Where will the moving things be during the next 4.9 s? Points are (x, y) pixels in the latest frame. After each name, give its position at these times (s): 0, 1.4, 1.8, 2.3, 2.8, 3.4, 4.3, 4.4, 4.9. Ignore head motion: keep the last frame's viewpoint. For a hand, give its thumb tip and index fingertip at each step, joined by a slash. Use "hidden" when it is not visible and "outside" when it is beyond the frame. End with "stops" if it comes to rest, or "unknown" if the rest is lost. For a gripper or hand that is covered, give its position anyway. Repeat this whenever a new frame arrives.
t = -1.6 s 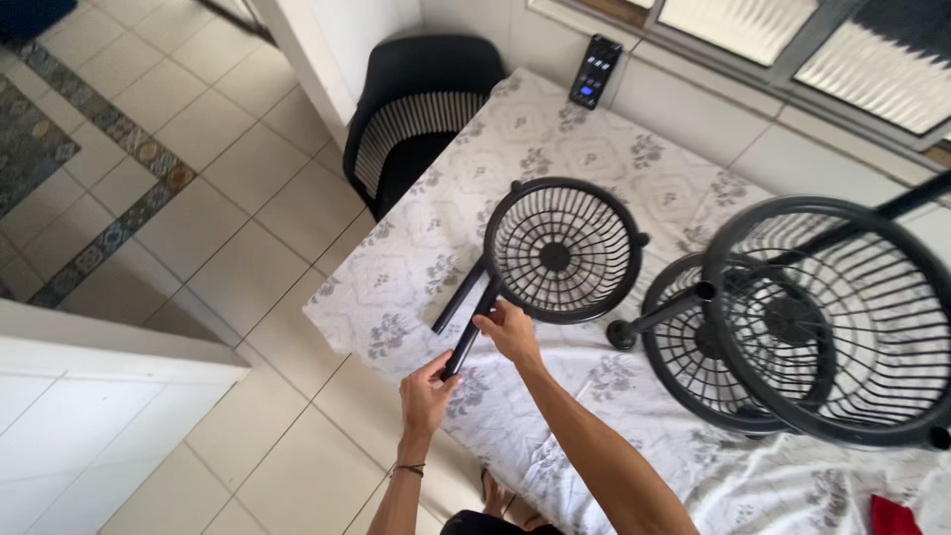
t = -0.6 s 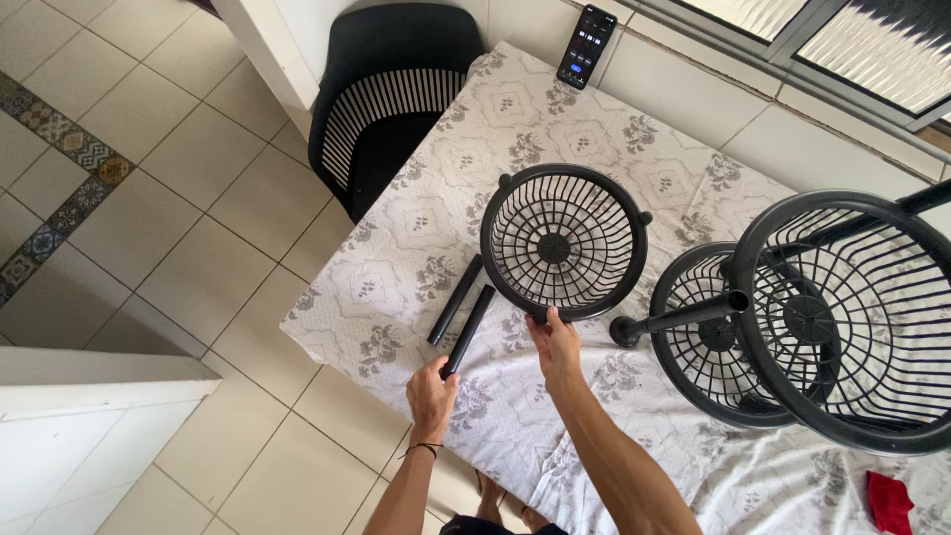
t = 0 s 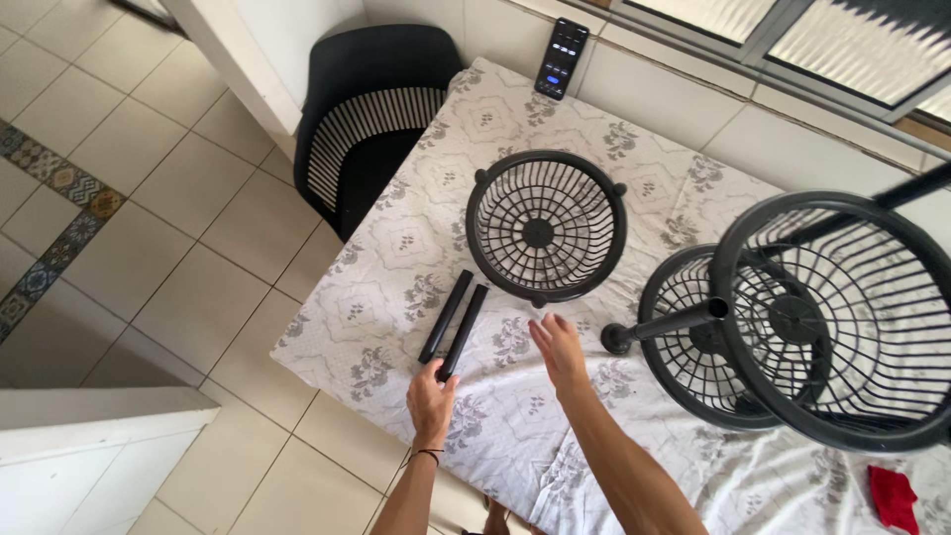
black plastic tube: (462, 331) (503, 381) stops
black plastic tube: (914, 189) (769, 163) (755, 173) (761, 156) (724, 258) (759, 267) (827, 245) (826, 254) (673, 275)
round black plastic basket: (832, 318) (779, 342) (786, 355) (797, 335) (833, 356) (837, 363) (867, 383) (856, 377) (912, 364)
black basket stand with legs: (725, 339) (726, 380) (733, 388) (748, 381) (773, 392) (764, 389) (783, 403) (776, 398) (772, 365)
black plastic tube: hidden (895, 375) (888, 366) (898, 344) (863, 291) (871, 294) (907, 316) (897, 310) (930, 287)
left hand: (458, 377)/(439, 360) (721, 443)/(723, 432) (642, 308)/(641, 335) (692, 249)/(703, 236) (724, 343)/(706, 295) (729, 329)/(702, 294) (732, 348)/(713, 310) (727, 345)/(705, 307) (635, 339)/(619, 305)
right hand: (550, 313)/(548, 310) (898, 324)/(911, 296) outside (889, 445)/(895, 416) (946, 378)/outside (737, 262)/(717, 291) (767, 248)/(793, 288) (768, 253)/(791, 294) (660, 277)/(646, 263)

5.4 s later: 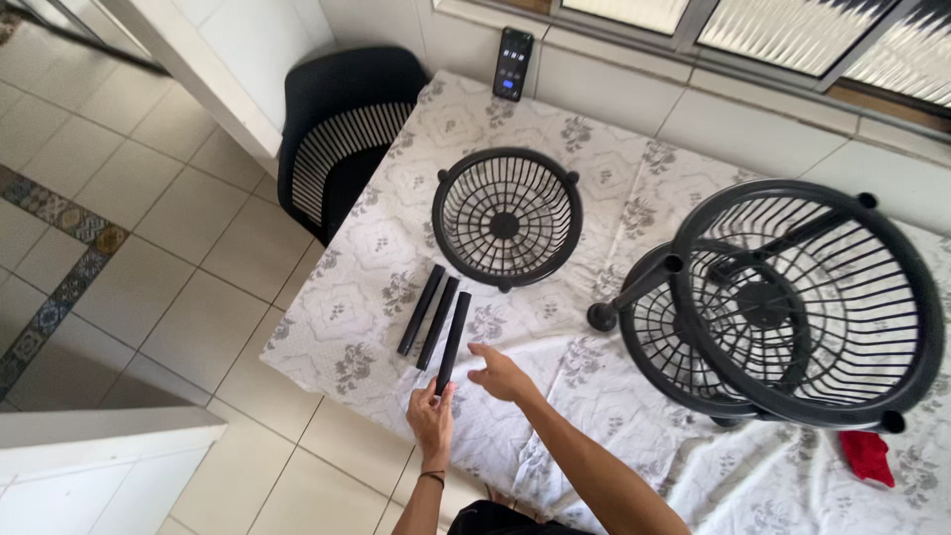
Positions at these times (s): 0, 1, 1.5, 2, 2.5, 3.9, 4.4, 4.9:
round black plastic basket: (795, 303) (795, 303) (795, 303) (771, 288) (779, 295) (768, 320) (761, 319) (764, 331)
black basket stand with legs: (704, 330) (704, 330) (704, 330) (701, 325) (707, 329) (705, 345) (697, 347) (696, 357)
black plastic tube: (810, 230) (810, 230) (810, 230) (796, 234) (804, 241) (762, 244) (754, 244) (764, 259)
left hand: (455, 381)/(445, 376) (467, 387)/(452, 408) (638, 322)/(619, 278) (668, 338)/(679, 309) (628, 340)/(630, 327) (645, 319)/(629, 310) (636, 318)/(621, 312) (626, 303)/(622, 319)
right hand: (459, 369)/(459, 332) (502, 399)/(496, 384) (733, 380)/(744, 350) (687, 380)/(716, 365) (687, 376)/(720, 368) (658, 351)/(678, 345) stops

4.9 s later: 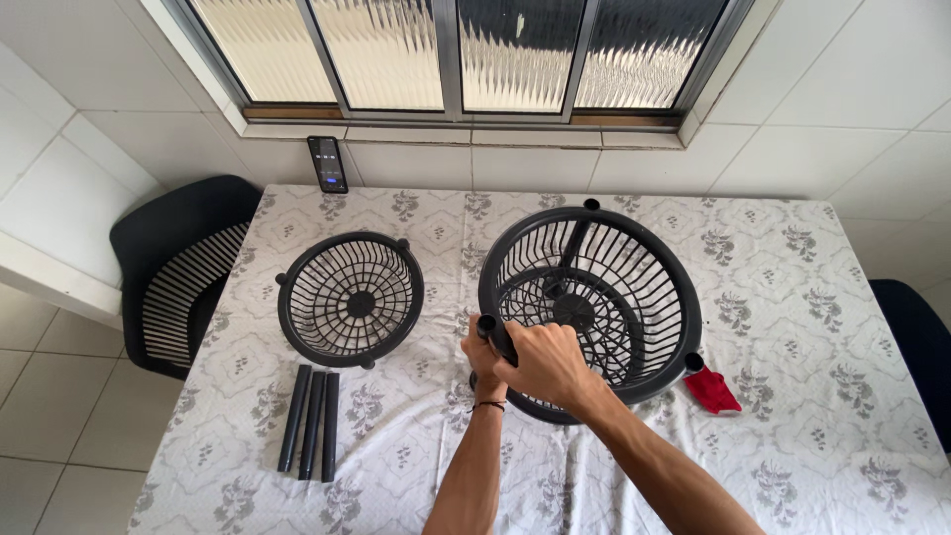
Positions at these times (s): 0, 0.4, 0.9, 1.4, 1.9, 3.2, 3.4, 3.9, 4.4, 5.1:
round black plastic basket: (585, 308) (581, 302) (572, 292) (556, 273) (536, 262) (557, 272) (563, 265) (589, 280) (585, 307) (596, 311)
black basket stand with legs: (559, 346) (555, 339) (548, 334) (530, 314) (520, 309) (529, 324) (532, 321) (494, 350) (494, 401) (495, 388)
black plastic tube: (574, 245) (570, 239) (576, 235) (610, 250) (601, 248) (631, 309) (634, 309) (616, 362) (595, 423) (593, 424)
left hand: (489, 317)/(492, 333) (491, 319)/(487, 325) (474, 299)/(471, 288) (465, 278)/(463, 268) (530, 367)/(528, 347) (512, 328)/(494, 327) (510, 315)/(495, 316) (555, 306)/(533, 293) (559, 296)/(527, 302) (567, 297)/(526, 302)
right hand: (507, 363)/(520, 347) (505, 354)/(517, 346) (633, 385)/(616, 352) (534, 372)/(537, 340) (532, 347)/(529, 314) (528, 339)/(521, 330) (528, 328)/(526, 319) (563, 316)/(567, 295) (566, 306)/(572, 300) (572, 303)/(579, 292)

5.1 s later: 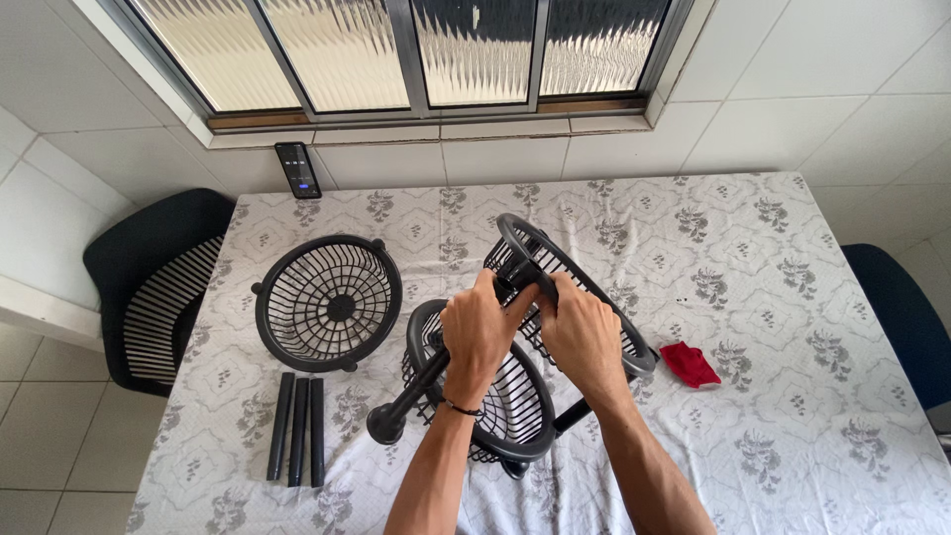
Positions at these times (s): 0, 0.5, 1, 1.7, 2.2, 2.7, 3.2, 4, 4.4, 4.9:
round black plastic basket: (568, 300) (583, 264) (547, 287) (523, 284) (542, 251) (529, 237) (541, 246) (557, 243) (541, 245) (547, 246)
black basket stand with legs: (478, 385) (520, 334) (516, 333) (507, 328) (505, 317) (509, 330) (503, 350) (516, 358) stops
black plastic tube: (576, 412) hidden hidden (570, 384) (517, 340) (497, 315) (498, 302) (523, 302) stops
left hand: (537, 289)/(500, 297) (504, 283)/(488, 290) (450, 292)/(445, 301) (430, 288)/(422, 279) (520, 344)/(516, 331) (503, 294)/(515, 294) (522, 276)/(506, 282) (510, 257)/(543, 276) (511, 257)/(541, 282) (506, 257)/(533, 295)
right hand: (542, 295)/(550, 283) (519, 303)/(525, 274) (565, 405)/(556, 328) (579, 383)/(566, 347) (530, 351)/(527, 298) (527, 296)/(516, 260) (535, 285)/(531, 267) (558, 267)/(549, 250) (554, 273)/(546, 255) (549, 275)/(542, 255)

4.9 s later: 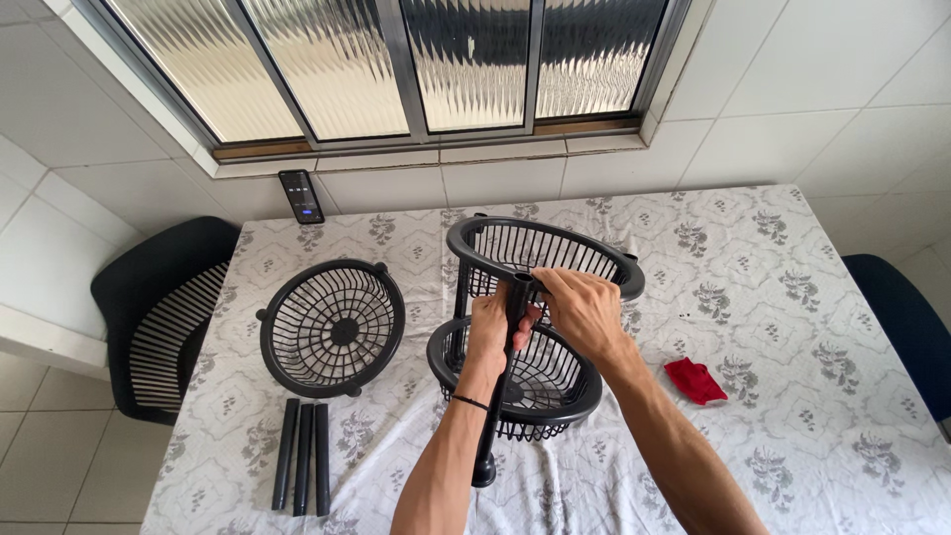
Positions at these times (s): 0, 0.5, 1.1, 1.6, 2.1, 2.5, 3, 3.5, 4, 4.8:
round black plastic basket: (542, 262) (541, 264) (542, 248) (543, 253) (552, 248) (554, 244) (551, 210) (540, 209) (422, 257) (336, 296)
black basket stand with legs: (514, 379) (513, 377) (514, 348) (517, 353) (520, 351) (522, 350) (531, 299) (540, 311) (532, 315) (532, 315)
black plastic tube: (514, 320) (511, 319) (509, 323) (512, 324) (514, 335) (513, 335) (535, 355) (545, 376) hidden hidden
left hand: (503, 273)/(530, 310) (501, 277)/(530, 306) (500, 279)/(529, 312) (503, 280)/(535, 313) (506, 279)/(537, 327) (498, 281)/(540, 325) (517, 336)/(554, 361) (530, 356)/(561, 365) (345, 356)/(383, 331) (328, 379)/(327, 368)
right hand: (545, 290)/(537, 271) (543, 291)/(536, 273) (552, 293)/(533, 273) (547, 293)/(531, 272) (559, 276)/(540, 257) (560, 272)/(544, 255) (592, 249)/(564, 233) (589, 260)/(563, 258) (459, 350)/(438, 337) (541, 405)/(548, 390)

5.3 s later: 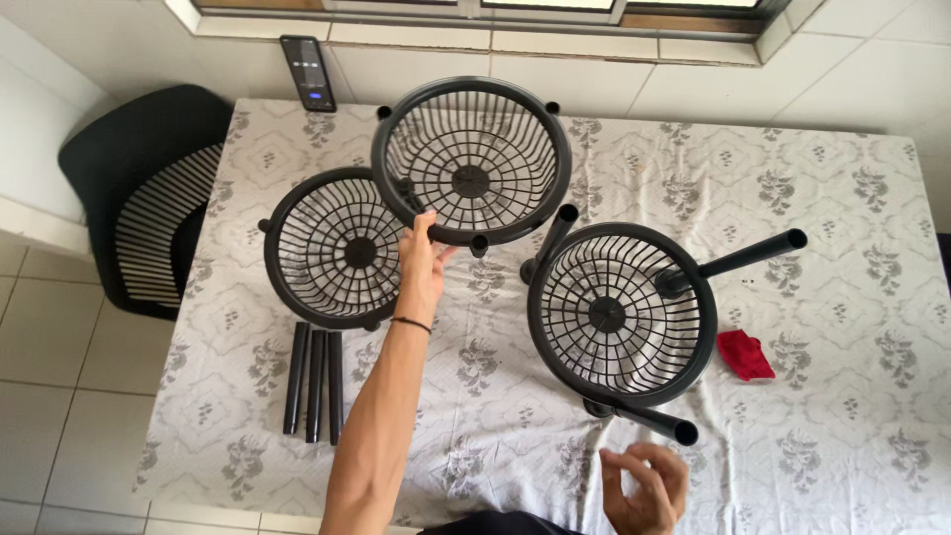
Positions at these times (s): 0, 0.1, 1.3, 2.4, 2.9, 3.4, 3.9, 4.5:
round black plastic basket: (471, 165) (480, 159) (500, 177) stops
black basket stand with legs: (617, 315) (617, 315) (624, 296) (621, 369) (642, 365) (637, 355) (625, 349) (627, 326)
black plastic tube: (654, 422) (654, 422) (643, 405) (707, 284) (694, 289) (675, 276) (778, 258) (699, 269)
left hand: (431, 214)/(427, 223) (441, 208)/(436, 217) (508, 318)/(503, 306) (591, 367)/(576, 331) (592, 353)/(575, 338) (583, 345)/(565, 338) (566, 338)/(555, 336) (558, 369)/(550, 356)
right hand: (604, 451)/(615, 457) (606, 461)/(620, 467) (635, 417)/(646, 388) (729, 281)/(682, 266) (710, 262)/(662, 288) (647, 249)/(652, 293) (773, 219)/(748, 273) (697, 259)/(675, 258)

